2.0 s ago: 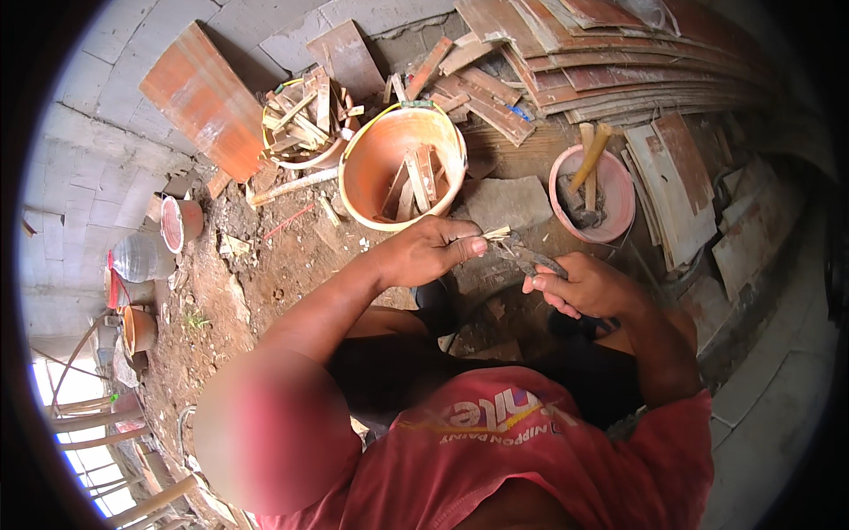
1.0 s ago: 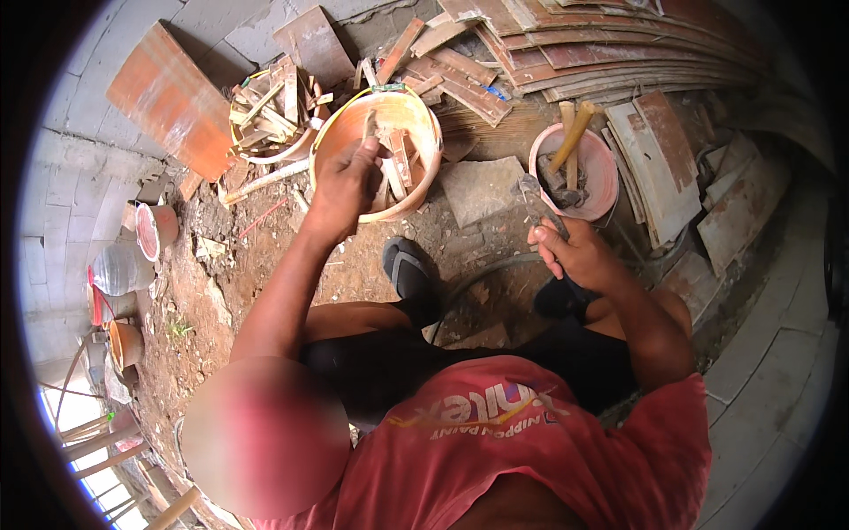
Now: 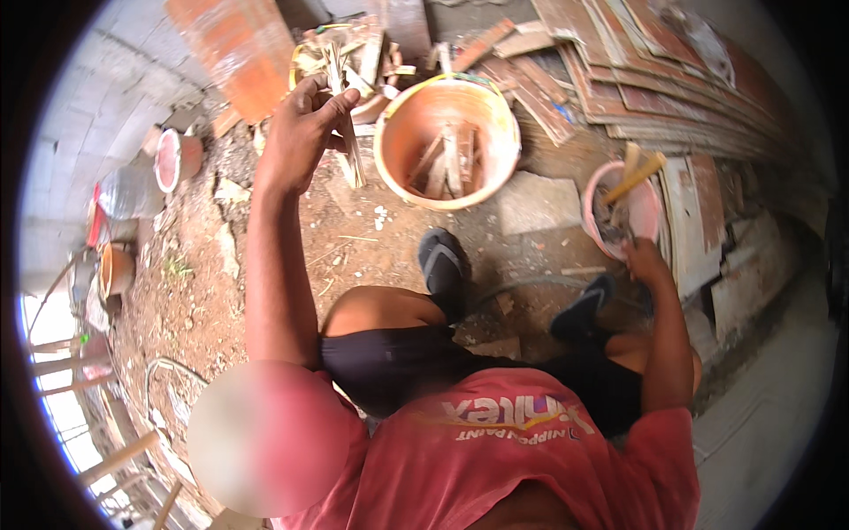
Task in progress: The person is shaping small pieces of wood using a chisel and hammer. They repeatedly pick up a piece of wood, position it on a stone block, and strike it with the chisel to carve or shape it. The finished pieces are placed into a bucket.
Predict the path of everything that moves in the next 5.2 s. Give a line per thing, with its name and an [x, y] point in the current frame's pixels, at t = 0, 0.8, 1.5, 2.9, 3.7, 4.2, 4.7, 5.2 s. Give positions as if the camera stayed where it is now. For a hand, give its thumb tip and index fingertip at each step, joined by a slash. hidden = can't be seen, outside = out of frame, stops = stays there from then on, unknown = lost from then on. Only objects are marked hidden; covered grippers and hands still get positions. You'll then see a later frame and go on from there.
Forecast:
metal pincers with blue handles: [626, 232] [543, 288] [543, 289] [636, 243] [614, 263] [616, 260] [620, 262] [620, 242]
flat pale wood strip: hidden hidden hidden [565, 260] [549, 193] [553, 199] [566, 196] [568, 186]
left hand: [358, 92]/[355, 96] [427, 157]/[427, 156] [435, 161]/[435, 164] [545, 204]/[521, 174] [538, 216]/[533, 198] [524, 214]/[533, 194] [544, 208]/[541, 193] [564, 221]/[552, 193]
right hand: [622, 247]/[626, 251] [554, 302]/[561, 306] [555, 307]/[564, 308] [623, 261]/[616, 246] [621, 293]/[594, 281] [619, 287]/[602, 299] [615, 275]/[598, 290] [611, 245]/[592, 252]

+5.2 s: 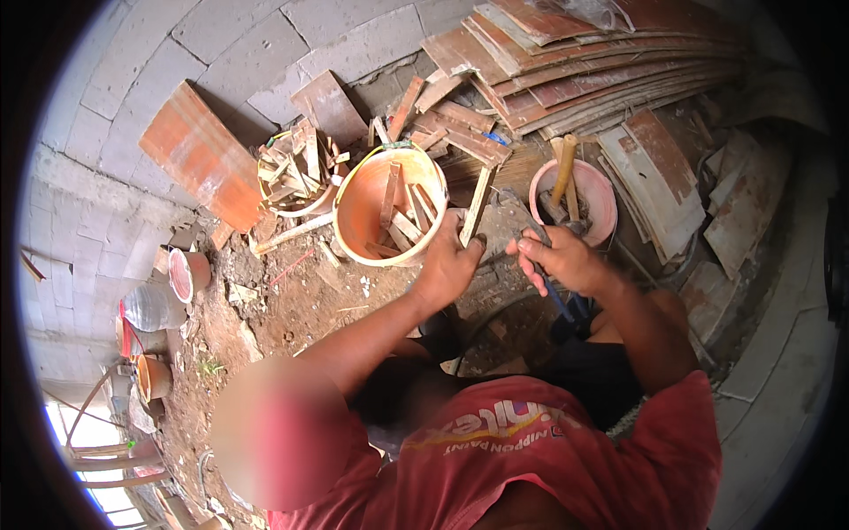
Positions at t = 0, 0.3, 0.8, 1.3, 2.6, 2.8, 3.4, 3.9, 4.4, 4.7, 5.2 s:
metal pincers with blue handles: [533, 236] [545, 253] [537, 252] [523, 202] [525, 171] [514, 237] [514, 192] [537, 199] [512, 240] [529, 213] [518, 235]
flat pale wood strip: [474, 208] [450, 225] [493, 265] [493, 270] [493, 267] [498, 266] [494, 266] [498, 265] stops
left hand: [477, 239]/[466, 219] [460, 237]/[448, 238] [496, 259]/[503, 266] [496, 263]/[504, 272] [499, 261]/[507, 265] [503, 260]/[509, 265] [500, 262]/[506, 266] [503, 258]/[509, 262] [501, 252]/[508, 251] stops
right hand: [522, 243]/[512, 255] [543, 265]/[552, 268] [531, 275]/[538, 272] [519, 227]/[532, 223] [521, 198]/[533, 200] [527, 235]/[538, 230] [521, 215]/[530, 211] [526, 223]/[537, 220] [523, 239]/[534, 235] [521, 230]/[533, 226] [531, 240]/[542, 237]

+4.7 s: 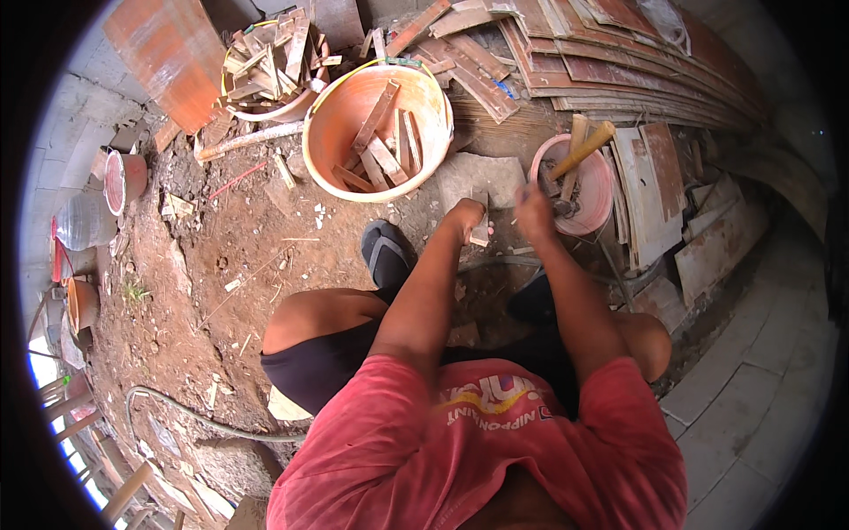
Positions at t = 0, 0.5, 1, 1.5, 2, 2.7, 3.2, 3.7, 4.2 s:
metal pincers with blue handles: [525, 179] [504, 197] [533, 204] [532, 204] [541, 201] [542, 181] [563, 208] [577, 231] [573, 232]
flat pale wood strip: [480, 219] [478, 219] [495, 214] [497, 235] [501, 233] [498, 231] [506, 217] [525, 182] [534, 178]
left hand: [481, 211]/[488, 212] [481, 208]/[490, 210] [507, 231]/[497, 223] [503, 231]/[509, 237] [501, 229]/[509, 232] [500, 224]/[506, 228] [510, 220]/[513, 226] [526, 209]/[515, 190] [525, 200]/[520, 182]
right hand: [512, 194]/[525, 193] [517, 207]/[528, 207] [532, 232]/[538, 238] [533, 230]/[543, 219] [533, 226]/[542, 219] [530, 212]/[540, 207] [555, 220]/[557, 232] [583, 263]/[579, 235] [582, 270]/[574, 237]

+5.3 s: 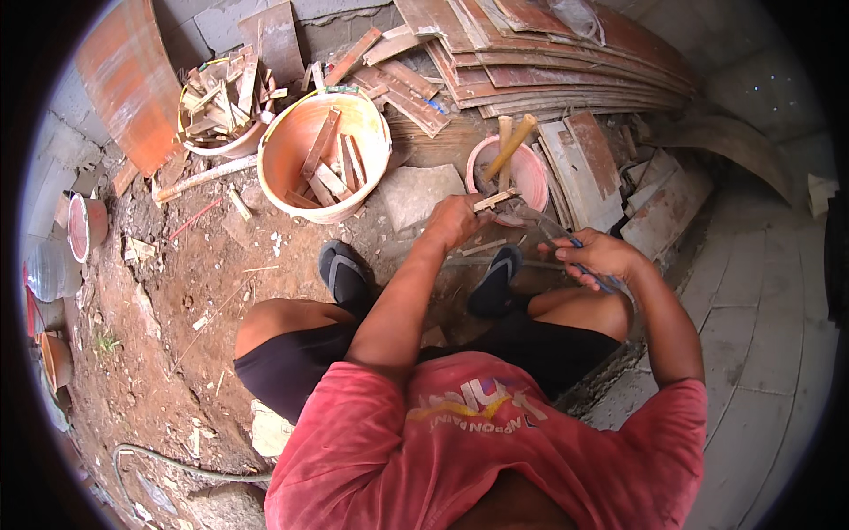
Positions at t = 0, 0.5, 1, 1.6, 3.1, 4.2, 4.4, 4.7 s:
metal pincers with blue handles: [549, 229] [513, 219] [498, 222] [545, 208] [488, 165] [464, 196] [487, 145] [455, 163]
flat pale wood strip: [492, 201] [480, 185] [473, 187] [426, 192] [428, 225] stops
left hand: [491, 219]/[487, 206] [490, 202]/[482, 194] [488, 209]/[483, 209] [442, 173]/[434, 177] [437, 232]/[441, 237] stops
right hand: [560, 256]/[544, 251] [512, 245]/[506, 252] [488, 245]/[483, 255] [546, 222]/[546, 223] [478, 200]/[489, 196] [468, 208]/[478, 206] [474, 181]/[485, 184] [464, 189]/[473, 185]

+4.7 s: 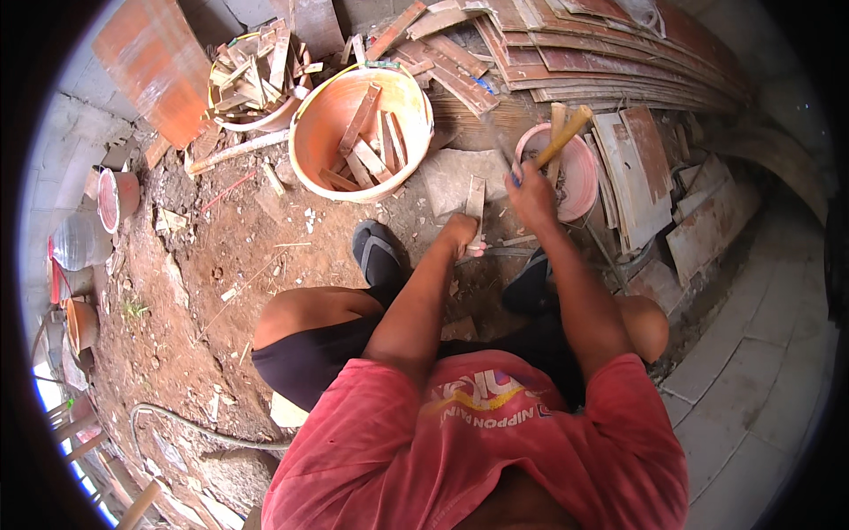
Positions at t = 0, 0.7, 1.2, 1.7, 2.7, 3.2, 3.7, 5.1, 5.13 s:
metal pincers with blue handles: [504, 150] [498, 201] [499, 185] [570, 198] [565, 201] [570, 204] [585, 195] [609, 199] [613, 198]
flat pale wood strip: [475, 212] [483, 214] [476, 208] [487, 170] [519, 157] [523, 160] [513, 146] [437, 133] [416, 119]
left hand: [479, 221]/[486, 225] [486, 221]/[493, 226] [487, 219]/[486, 223] [487, 182]/[496, 191] [513, 190]/[516, 176] [520, 194]/[522, 174] [504, 183]/[504, 162] [409, 172]/[403, 161] [396, 166]/[387, 159]
right hand: [512, 179]/[523, 176] [510, 212]/[520, 206] [512, 206]/[519, 200] [570, 221]/[565, 216] [581, 235]/[562, 212] [581, 231]/[560, 217] [583, 217]/[576, 195] [625, 216]/[634, 209] [626, 215]/[635, 211]

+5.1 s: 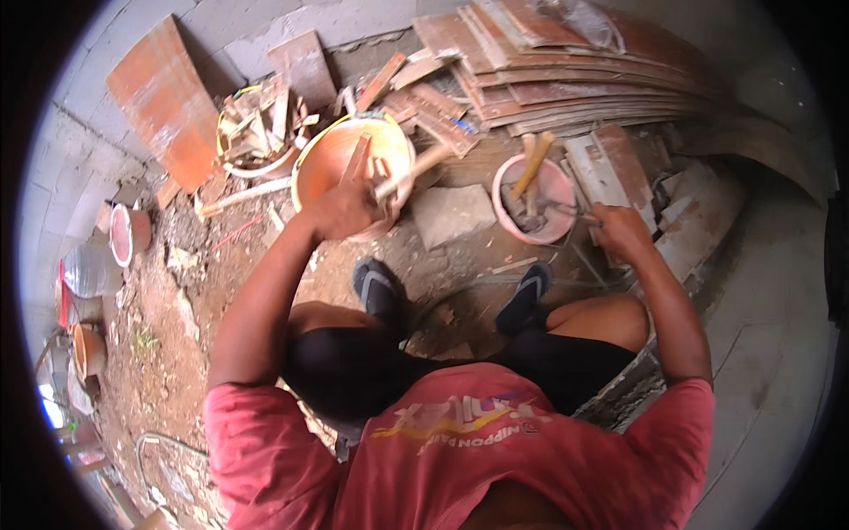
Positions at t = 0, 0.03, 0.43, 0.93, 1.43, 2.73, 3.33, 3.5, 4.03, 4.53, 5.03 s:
metal pincers with blue handles: [573, 212] [578, 211] [572, 217] [576, 233] [572, 234] [564, 223] [481, 209] [485, 218] [489, 218] [488, 211] [543, 154]
flat pale wood strip: [411, 172] [393, 162] [337, 180] [337, 180] [325, 111] hidden hidden hidden hidden hidden hidden
long reddish-brown wood strip: [357, 160] [357, 160] [357, 160] [357, 160] [357, 160] [366, 131] [418, 176] [422, 185] [432, 184] [436, 172] [420, 170]
left hand: [390, 207]/[385, 199] [379, 203]/[372, 199] [325, 202]/[315, 193] [332, 201]/[321, 192] [320, 94]/[316, 92] [359, 147]/[350, 139] [402, 202]/[396, 187] [407, 209]/[399, 194] [406, 208]/[402, 196] [422, 200]/[410, 188] [440, 198]/[432, 192]
right hand: [590, 224]/[598, 217] [592, 224]/[601, 219] [591, 229]/[595, 227] [590, 246]/[587, 246] [587, 246]/[587, 250] [581, 244]/[575, 240] [517, 250]/[493, 230] [518, 258]/[494, 239] [519, 256]/[507, 253] [507, 245]/[491, 253] [543, 194]/[523, 184]

